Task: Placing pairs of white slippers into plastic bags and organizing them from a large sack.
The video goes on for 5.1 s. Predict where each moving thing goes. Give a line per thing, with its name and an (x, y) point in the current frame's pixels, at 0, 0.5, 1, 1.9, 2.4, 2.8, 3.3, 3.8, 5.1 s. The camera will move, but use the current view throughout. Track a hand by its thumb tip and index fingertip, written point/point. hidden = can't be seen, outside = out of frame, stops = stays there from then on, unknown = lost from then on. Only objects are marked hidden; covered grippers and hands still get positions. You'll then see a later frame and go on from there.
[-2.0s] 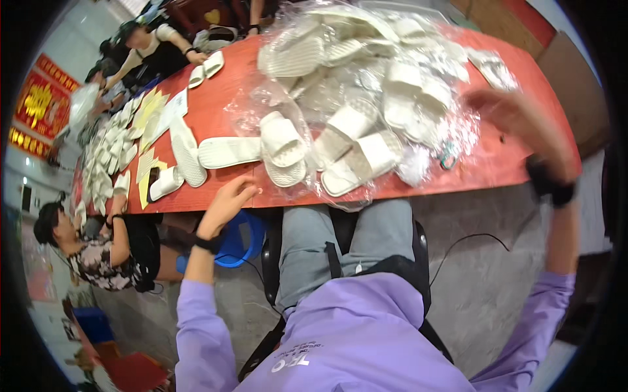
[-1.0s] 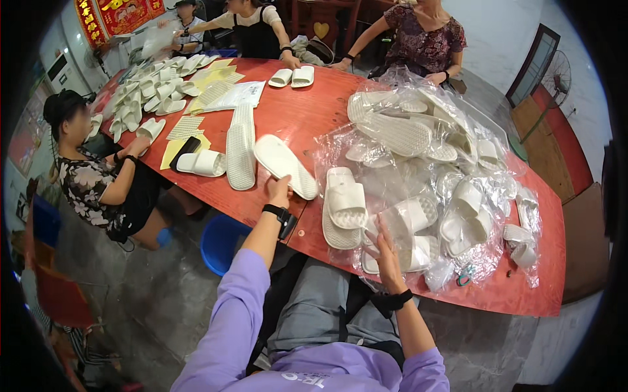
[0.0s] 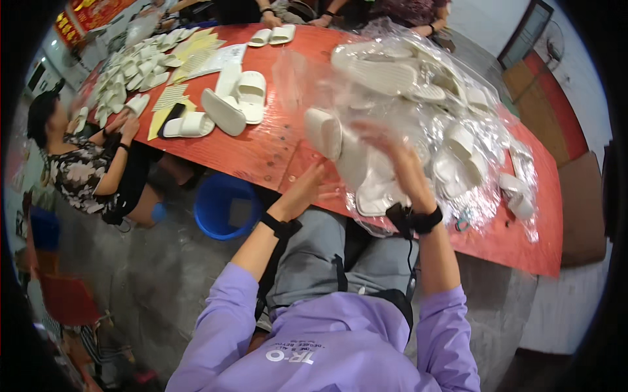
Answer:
pair of white slippers: (334, 142) (368, 175) (368, 175) (311, 129) (221, 97) stops
clear plastic bag: (324, 108) (372, 145) (364, 144) (405, 162) (352, 167) (349, 178) (388, 205) (334, 174) (334, 174)
clear plastic bag: (381, 196) (381, 196) (381, 196) (381, 196) (381, 196) (381, 196) (381, 196) (381, 196) (408, 180)
left hand: (317, 167)/(329, 164) (304, 144)/(299, 135) (288, 145)/(293, 142) (271, 113)/(277, 111) (266, 139)/(263, 131) (314, 188)/(320, 188) (338, 205)/(347, 203) (305, 171)/(296, 153) (412, 120)/(416, 121)
right hand: (380, 140)/(361, 129) (422, 180)/(425, 168) (430, 170)/(423, 164) (448, 190)/(446, 182) (428, 202)/(443, 180) (426, 207)/(439, 184) (485, 207)/(473, 194) (457, 221)/(464, 192) (458, 160)/(452, 155)

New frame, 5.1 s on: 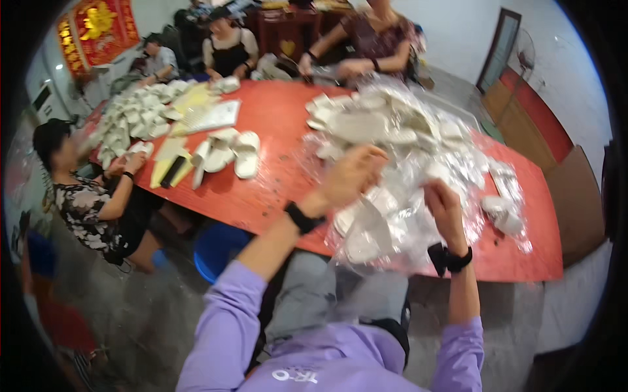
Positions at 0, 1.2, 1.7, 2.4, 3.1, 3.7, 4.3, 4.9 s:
pair of white slippers: (368, 223) (332, 235) (332, 235) (334, 235) (324, 237) (222, 170) (245, 166) (245, 166)
clear plastic bag: (388, 216) (341, 235) (338, 237) (341, 236) (338, 238) (327, 242) (336, 237) (333, 234)
left hand: (380, 162)/(384, 162) (284, 247)/(286, 253) (290, 233)/(289, 224) (305, 227)/(291, 222) (302, 221)/(304, 222) (189, 180)/(196, 180) (344, 261)/(354, 233) (288, 205)/(287, 208)
right hand: (428, 190)/(422, 186) (397, 227)/(396, 226) (390, 209)/(392, 202) (382, 222)/(386, 213) (363, 228)/(370, 211) (345, 238)/(359, 210) (347, 234)/(363, 210) (366, 225)/(372, 200)

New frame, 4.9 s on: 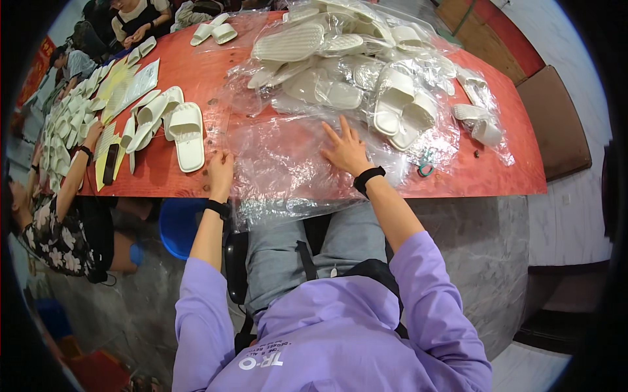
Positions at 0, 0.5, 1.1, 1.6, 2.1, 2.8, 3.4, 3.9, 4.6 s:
clear plastic bag: (289, 171) (296, 195) (305, 196) (305, 196) (305, 196) (305, 196) hidden hidden hidden
pair of white slippers: (403, 108) (403, 108) (403, 108) (403, 108) (407, 97) (455, 131) (304, 218) (320, 204) (319, 200)
clear plastic bag: (410, 116) (410, 116) (410, 116) (410, 116) (414, 106) (476, 138) (280, 210) (304, 211) (303, 199)
left hand: (231, 154)/(231, 157) (234, 170)/(236, 168) (238, 168)/(236, 141) (291, 228)/(294, 184) (297, 225)/(299, 188) (298, 219)/(300, 185) (290, 210)/(293, 190) (284, 202)/(289, 186) (210, 164)/(215, 158)
right hand: (323, 153)/(324, 124) (306, 194)/(289, 154) (295, 192)/(300, 150) (319, 162)/(312, 149) (385, 124)/(379, 121) (526, 58)/(513, 58) (274, 137)/(264, 114) (362, 177)/(355, 166) (365, 182)/(369, 163)

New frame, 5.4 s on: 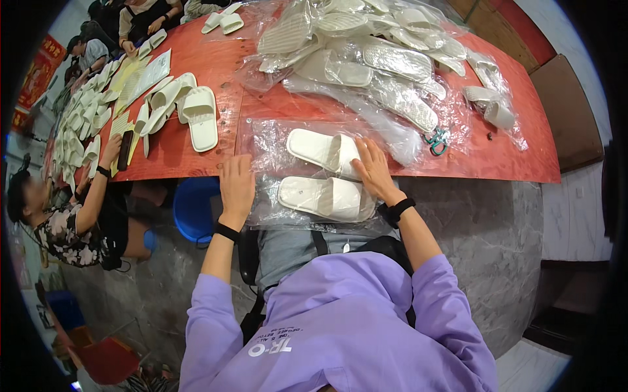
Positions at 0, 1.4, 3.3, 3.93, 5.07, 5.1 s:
pair of white slippers: (329, 176) (323, 171) (174, 112) stops
pair of white slippers: (396, 59) (396, 59) (396, 59) (396, 59) (345, 25) (345, 29)
clear plastic bag: (396, 59) (396, 59) (396, 59) (396, 59) (346, 29) (346, 34)
left hand: (249, 173)/(246, 155) (292, 159)/(289, 138) (189, 132)/(177, 118) (310, 198)/(312, 165) (319, 177)/(317, 158) (318, 178)/(317, 159)
right hand: (355, 163)/(359, 140) (355, 162)/(356, 140) (330, 185)/(336, 147) (341, 180)/(346, 146) (368, 30)/(355, 16) (369, 27)/(357, 15)

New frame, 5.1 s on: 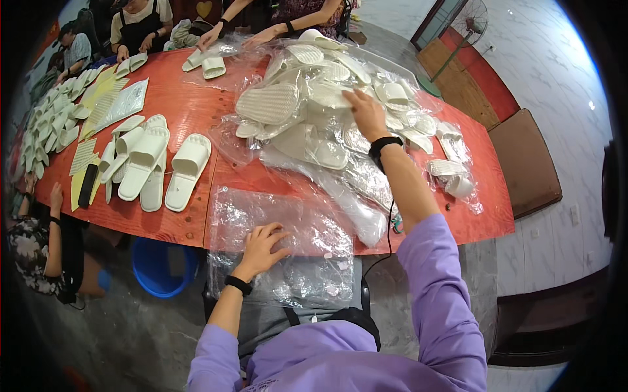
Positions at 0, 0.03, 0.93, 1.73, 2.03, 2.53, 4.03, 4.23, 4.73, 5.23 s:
pair of white slippers: (332, 98) (331, 102) (295, 238) (291, 245) (288, 245) (288, 245) (280, 237) (284, 238) (212, 232) (183, 174)
clear plastic bag: (332, 102) (331, 107) (293, 233) (285, 247) (281, 249) (278, 248) stops
left hand: (288, 253)/(287, 234) (288, 253)/(287, 234) (261, 246)/(265, 237) (247, 241)/(241, 200) (214, 240)/(227, 211) (197, 232)/(206, 221) (239, 242)/(234, 222) (254, 232)/(250, 206) (171, 227)/(174, 214) (142, 199)/(145, 191)
right hand: (354, 108)/(345, 92) (356, 106)/(347, 91) (351, 231)/(341, 229) (335, 231)/(341, 217) (320, 248)/(332, 220) (320, 248)/(326, 220) stops

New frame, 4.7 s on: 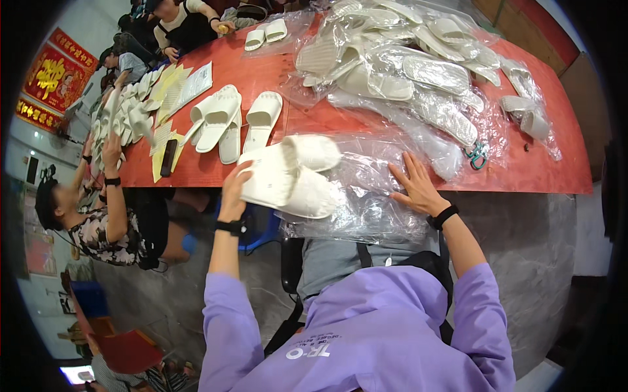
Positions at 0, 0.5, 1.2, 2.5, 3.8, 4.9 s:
pair of white slippers: (289, 176) (258, 129) (252, 105) stops
pair of white slippers: (375, 81) (375, 81) (375, 81) (375, 81) (391, 184) (369, 184)
clear plastic bag: (375, 81) (375, 81) (375, 81) (375, 81) (370, 174) (353, 184)
left hand: (249, 175)/(252, 164) (220, 155)/(223, 150) (276, 131)/(264, 114) (359, 195)/(360, 172) (347, 181)/(350, 169) (286, 187)/(274, 160)

